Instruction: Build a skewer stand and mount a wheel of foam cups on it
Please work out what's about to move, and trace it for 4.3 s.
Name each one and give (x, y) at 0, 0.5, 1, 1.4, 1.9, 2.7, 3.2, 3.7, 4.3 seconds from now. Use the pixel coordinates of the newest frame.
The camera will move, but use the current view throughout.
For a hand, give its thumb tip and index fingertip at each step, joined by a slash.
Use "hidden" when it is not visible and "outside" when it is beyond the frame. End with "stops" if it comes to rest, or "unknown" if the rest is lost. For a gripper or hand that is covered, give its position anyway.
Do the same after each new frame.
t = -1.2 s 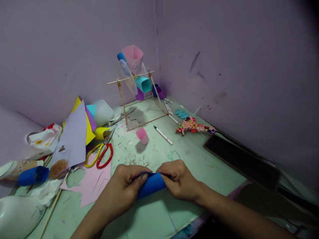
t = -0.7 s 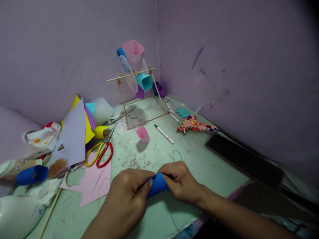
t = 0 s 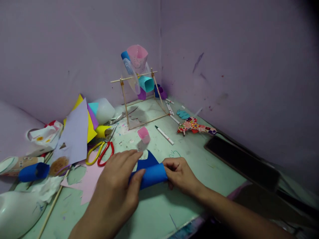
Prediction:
dark blue craft sheet: (151, 173) (144, 192) (155, 158) (141, 180) (134, 175) (134, 170) stops
left hand: (141, 170)/(145, 155) (108, 155)/(109, 150) (139, 176)/(137, 151) (156, 192)/(151, 166) (143, 175)/(143, 163) (139, 169)/(138, 160) (139, 168)/(139, 159) (140, 169)/(141, 161) (138, 170)/(140, 160)
right hand: (161, 170)/(163, 179) (176, 182)/(164, 186) (163, 163)/(165, 167) (150, 183)/(152, 185) (145, 181)/(149, 185) (150, 180)/(154, 181) (149, 178)/(154, 185) (149, 178)/(157, 188) (150, 177)/(156, 189)

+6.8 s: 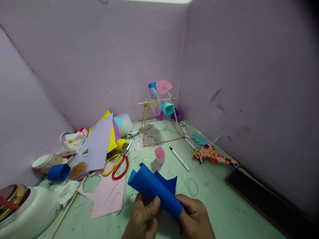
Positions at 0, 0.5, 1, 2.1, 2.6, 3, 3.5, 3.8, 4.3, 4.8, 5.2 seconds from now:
dark blue craft sheet: (156, 189) (155, 188) (155, 188) (155, 187) (159, 192) (156, 189) (153, 186) (156, 186) (156, 180) (160, 209) (167, 213)
left hand: (157, 196)/(157, 184) (159, 193)/(158, 188) (157, 192)/(155, 180) (165, 196)/(165, 194) (172, 209)/(165, 197) unknown
right hand: (170, 203)/(168, 217) (170, 203)/(167, 214) (169, 201)/(164, 211) (167, 199)/(165, 210) (166, 204)/(168, 219) unknown

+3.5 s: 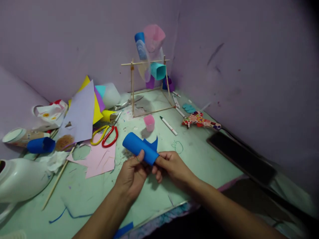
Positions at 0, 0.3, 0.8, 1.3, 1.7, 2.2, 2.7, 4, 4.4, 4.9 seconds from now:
dark blue craft sheet: (141, 148) (143, 148) (143, 143) (147, 165) (154, 167) (142, 163) hidden (123, 166) (125, 168) (128, 165)
small pink cup: (150, 123) (150, 123) (150, 123) (150, 123) (150, 123) (150, 123) (150, 123) (146, 135) (148, 131) (151, 117)
left hand: (149, 150)/(152, 158) (145, 151)/(146, 152) (148, 152)/(148, 150) (132, 154)/(131, 130) (154, 173)/(156, 165) (146, 158)/(142, 160) unknown
right hand: (150, 157)/(152, 166) (156, 160)/(153, 166) (158, 160)/(156, 166) (167, 165)/(166, 167) (162, 164)/(164, 169) (164, 140)/(160, 141) (161, 160)/(158, 158) (144, 130)/(140, 132) (144, 121)/(141, 125) (154, 119)/(152, 111)

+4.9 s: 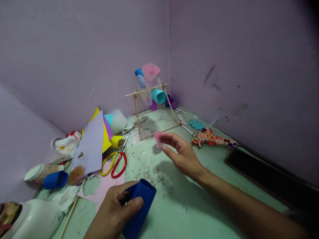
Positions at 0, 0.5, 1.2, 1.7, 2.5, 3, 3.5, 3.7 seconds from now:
dark blue craft sheet: (140, 207) (143, 197) (150, 204) (154, 212) (138, 209) (138, 205) (152, 186) (146, 188)
left hand: (147, 199)/(143, 206) (148, 191)/(148, 184) (154, 210)/(157, 214) (156, 217)/(160, 226) (123, 224)/(129, 191) (121, 213)/(127, 204) (111, 198)/(120, 172) (115, 205)/(125, 179)
right hand: (162, 147)/(159, 138) (153, 191)/(147, 178) (163, 198)/(149, 199) (159, 203)/(150, 211) unknown

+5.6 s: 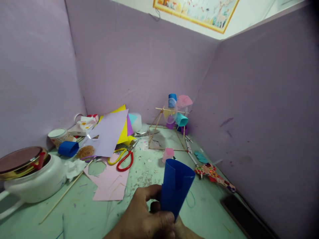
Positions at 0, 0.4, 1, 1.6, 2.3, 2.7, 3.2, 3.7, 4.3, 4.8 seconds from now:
dark blue craft sheet: (176, 188) (167, 182) (153, 191) (160, 201) (158, 203) (157, 204) (154, 224) (160, 174) outside (165, 226)
left hand: (171, 218)/(170, 191) (168, 206)/(165, 190) (147, 191)/(153, 182) (154, 196)/(158, 193) (157, 192)/(155, 199) (137, 177)/(139, 176) (152, 203)/(153, 199) unknown

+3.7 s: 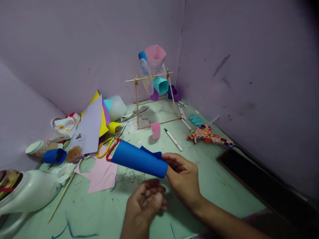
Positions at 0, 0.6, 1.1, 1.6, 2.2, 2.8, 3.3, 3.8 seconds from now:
dark blue craft sheet: (140, 159) (147, 225) (144, 209) (142, 211) (153, 210) (160, 181) (161, 204) (163, 185)
right hand: (163, 164)/(159, 158) (169, 198)/(161, 198) (157, 193)/(152, 183) (163, 200)/(157, 194) (175, 180)/(167, 182) (179, 166)/(172, 150) (158, 172)/(153, 153) (156, 150)/(155, 155)

